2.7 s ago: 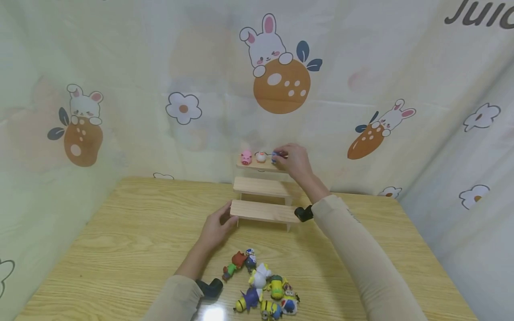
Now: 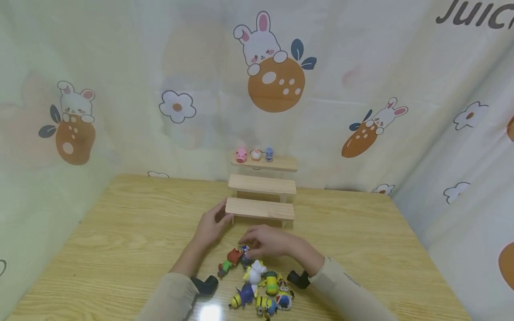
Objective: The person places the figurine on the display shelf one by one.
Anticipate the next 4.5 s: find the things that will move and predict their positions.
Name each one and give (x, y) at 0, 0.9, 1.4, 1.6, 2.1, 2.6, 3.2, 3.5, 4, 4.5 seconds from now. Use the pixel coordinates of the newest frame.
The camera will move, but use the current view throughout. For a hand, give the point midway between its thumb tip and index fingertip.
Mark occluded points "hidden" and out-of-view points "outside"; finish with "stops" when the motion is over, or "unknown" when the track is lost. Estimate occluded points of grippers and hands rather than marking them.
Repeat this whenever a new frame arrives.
black and white Kuromi figurine: (245, 255) (264, 239) (266, 241) (264, 241) (264, 242) (266, 240) (269, 241) (269, 241) (270, 240) (273, 223)
right hand: (251, 248) (266, 235) (271, 239) (270, 240) (270, 241) (271, 241) (275, 240) (275, 239) (276, 238) (279, 217)

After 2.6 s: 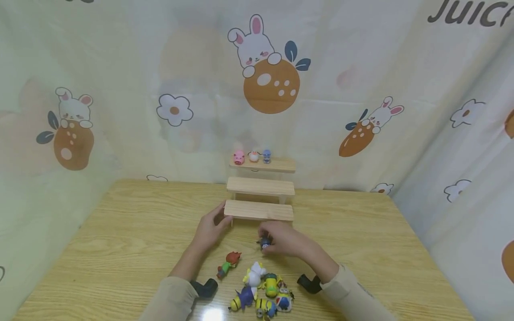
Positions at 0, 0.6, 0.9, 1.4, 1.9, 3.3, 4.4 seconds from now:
black and white Kuromi figurine: (265, 242) (268, 242) (268, 242) (269, 241) (271, 224) (280, 157) (279, 156)
right hand: (270, 243) (274, 241) (274, 240) (275, 239) (278, 218) (288, 153) (287, 151)

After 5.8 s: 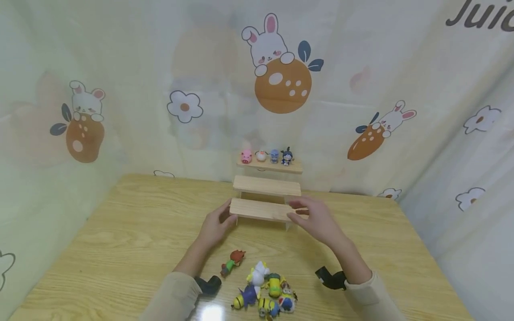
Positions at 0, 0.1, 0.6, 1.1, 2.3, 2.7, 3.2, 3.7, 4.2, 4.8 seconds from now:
white and yellow long-eared figurine: (259, 274) (259, 274) (259, 274) (258, 275) (269, 251) (271, 251) (271, 259) (270, 264) (269, 264) (273, 246)
right hand: (294, 207) (289, 215) (259, 262) (260, 269) (273, 245) (278, 248) (277, 256) (276, 259) (275, 261) (280, 244)

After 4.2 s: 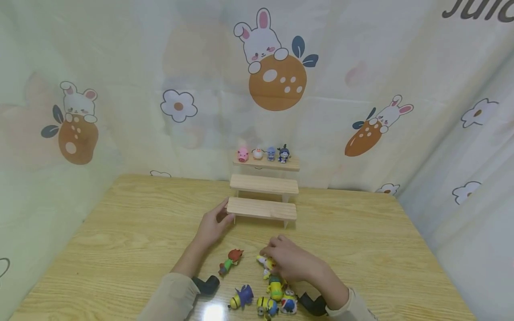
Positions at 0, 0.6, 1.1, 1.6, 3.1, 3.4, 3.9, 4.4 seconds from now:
white and yellow long-eared figurine: (267, 263) (270, 244) (271, 239) (271, 240) (273, 214) (267, 186) (255, 176) (247, 174)
right hand: (273, 259) (278, 243) (275, 239) (277, 239) (279, 213) (273, 186) (263, 175) (255, 174)

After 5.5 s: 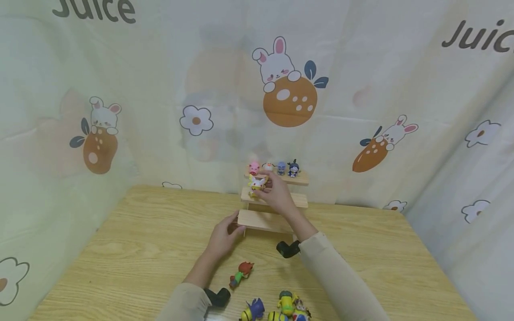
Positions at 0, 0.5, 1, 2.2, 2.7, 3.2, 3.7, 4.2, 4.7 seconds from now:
yellow and green minion figurine: (287, 302) (287, 302) (287, 302) (287, 302) (284, 299) (277, 268) (277, 258) (284, 247) (287, 242)
minion figurine in blue and white outfit: (302, 314) (302, 314) (302, 314) (302, 314) (293, 296) (286, 281) (288, 277) stops
right hand: (264, 182) (269, 182) (286, 206) (287, 300) (289, 300) (283, 267) (283, 254) (289, 243) (293, 237)

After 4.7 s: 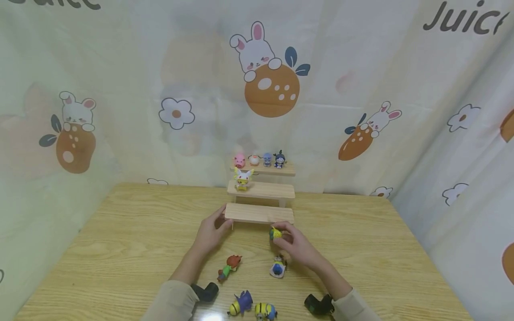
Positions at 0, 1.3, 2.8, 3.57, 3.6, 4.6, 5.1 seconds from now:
yellow and green minion figurine: (275, 235) (281, 222) (259, 181) stops
right hand: (280, 229) (284, 216) (268, 179) stops

